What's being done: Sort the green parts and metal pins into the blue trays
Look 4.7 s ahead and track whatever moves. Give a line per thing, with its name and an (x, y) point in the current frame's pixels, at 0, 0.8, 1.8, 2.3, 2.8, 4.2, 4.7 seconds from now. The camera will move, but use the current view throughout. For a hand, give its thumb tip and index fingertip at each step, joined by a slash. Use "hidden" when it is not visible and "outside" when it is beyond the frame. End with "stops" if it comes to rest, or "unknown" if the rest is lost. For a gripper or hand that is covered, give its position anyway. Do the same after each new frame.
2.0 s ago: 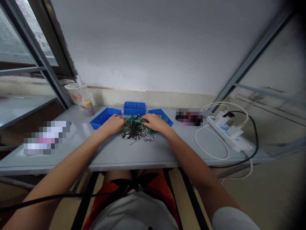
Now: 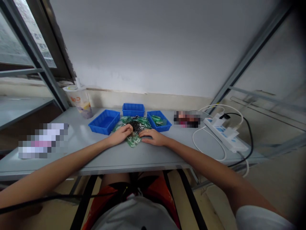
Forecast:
green plastic wrapper: (133, 139) (128, 131) (134, 133) (136, 134) (136, 133) (132, 138) (134, 135)
left hand: (133, 131)/(131, 133) (125, 124)/(123, 125) (130, 130)/(130, 131) (133, 132)/(129, 138) (134, 138)/(129, 140) (136, 145)/(135, 141) (134, 140)/(133, 142)
right hand: (142, 141)/(138, 139) (135, 133)/(137, 134) (137, 135)/(141, 140) (140, 132)/(144, 137) (141, 130)/(144, 136) (135, 140)/(142, 143) (138, 136)/(140, 138)

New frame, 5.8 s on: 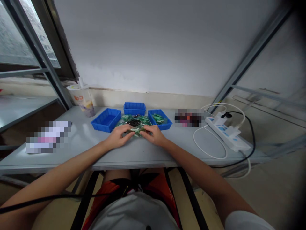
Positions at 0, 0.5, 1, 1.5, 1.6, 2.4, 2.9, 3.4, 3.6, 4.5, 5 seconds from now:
green plastic wrapper: (137, 130) (136, 130) (139, 132) (140, 131) (140, 130) (138, 131) (136, 130) (137, 129) (138, 129) (158, 118) (158, 119)
left hand: (133, 134)/(134, 134) (133, 139)/(134, 138) (134, 141)/(140, 136) (134, 135)/(136, 133) (134, 135)/(134, 134) (131, 131)/(136, 126) (133, 134)/(135, 129) (133, 131)/(134, 127) (133, 131)/(135, 129) (130, 131)/(131, 129) (130, 132)/(133, 126)
right hand: (140, 133)/(145, 137) (138, 133)/(141, 133) (137, 140)/(137, 133) (139, 135)/(138, 133) (139, 135)/(139, 133) (147, 133)/(137, 126) (137, 139)/(135, 127) (140, 132)/(137, 128) (141, 130)/(137, 128) (155, 117)/(155, 119) (152, 117)/(152, 120)

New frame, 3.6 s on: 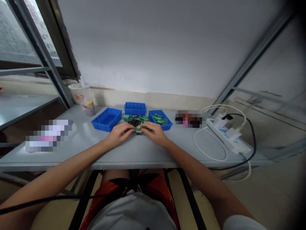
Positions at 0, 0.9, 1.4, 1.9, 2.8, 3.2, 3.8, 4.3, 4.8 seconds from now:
green plastic wrapper: (138, 129) (159, 119) (159, 120) hidden hidden hidden hidden hidden hidden
green plastic wrapper: hidden hidden hidden hidden (135, 119) (142, 118) (141, 123) stops
left hand: (133, 131)/(135, 129) (130, 131)/(131, 129) (130, 132)/(134, 126) (135, 130)/(138, 126) (133, 123)/(135, 122) (139, 117)/(141, 114) (137, 123)/(138, 122) (139, 125)/(135, 130) (137, 124)/(141, 118)
right hand: (141, 130)/(137, 128) (156, 118)/(156, 120) (153, 118)/(152, 120) (149, 121)/(149, 125) (149, 122)/(149, 125) (150, 122)/(149, 124) (144, 128)/(145, 129) (143, 130)/(146, 133) (145, 127)/(147, 132)

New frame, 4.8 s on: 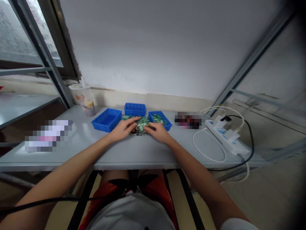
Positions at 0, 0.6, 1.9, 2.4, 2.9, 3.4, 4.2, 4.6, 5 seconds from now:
green plastic wrapper: (142, 124) (143, 122) (141, 124) (142, 125) (144, 126) (140, 130) (143, 123) stops
left hand: (137, 125)/(141, 118) (139, 129)/(141, 123) (139, 130)/(141, 117) (139, 129)/(142, 120) (139, 129)/(143, 122) (136, 126)/(142, 127) (139, 127)/(141, 120) (139, 127)/(141, 123) (139, 127)/(140, 123)
right hand: (144, 128)/(147, 132) (143, 128)/(144, 126) (144, 129)/(144, 121) (144, 128)/(144, 123) (144, 130)/(144, 117) (143, 132)/(142, 126) (145, 126)/(145, 120) (145, 127)/(144, 121) (145, 127)/(146, 124)

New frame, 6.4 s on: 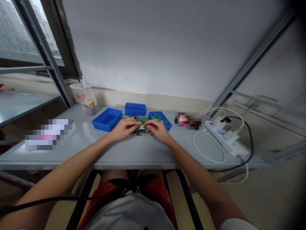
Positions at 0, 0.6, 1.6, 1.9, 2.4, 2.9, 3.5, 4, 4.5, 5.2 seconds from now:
green plastic wrapper: (142, 126) (142, 127) (143, 126) (143, 127) (145, 124) (142, 125) (141, 126) (141, 126) (166, 118) (161, 121)
left hand: (138, 126)/(143, 125) (136, 127)/(143, 126) (139, 126)/(140, 126) (139, 126)/(140, 127) (136, 127)/(143, 121) (138, 126)/(140, 125) (139, 125)/(138, 125) (138, 125)/(139, 124) (126, 123)/(125, 124) (125, 118)/(125, 118)
right hand: (146, 126)/(144, 125) (147, 126)/(144, 126) (146, 126)/(146, 126) (145, 126)/(146, 127) (149, 123)/(150, 116) (145, 128)/(143, 124) (145, 126)/(144, 127) (145, 126)/(144, 127) (164, 116)/(164, 116) (146, 127)/(144, 126)

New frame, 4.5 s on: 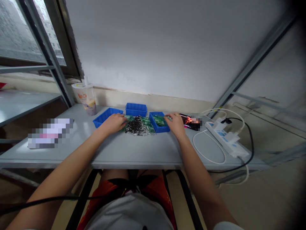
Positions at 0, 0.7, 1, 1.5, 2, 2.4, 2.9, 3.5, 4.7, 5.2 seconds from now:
green plastic wrapper: (128, 119) (128, 119) (141, 127) (142, 125) (143, 125) (141, 126) (143, 129) (143, 129) (143, 126) (144, 125)
left hand: (127, 123)/(126, 124) (126, 118)/(126, 118) (138, 124)/(138, 124) (140, 127)/(139, 127) (141, 130)/(142, 121) (140, 128)/(142, 119) (141, 131)/(145, 125) (141, 131)/(145, 126) (140, 130)/(141, 131) (140, 128)/(142, 126)
right hand: (164, 117)/(164, 116) (147, 128)/(144, 127) (144, 131)/(146, 134) (144, 129)/(144, 129) (144, 131)/(146, 128) (146, 129)/(145, 121) (146, 128)/(147, 125) (146, 128)/(146, 127) (147, 127)/(145, 127) (147, 127)/(148, 125)

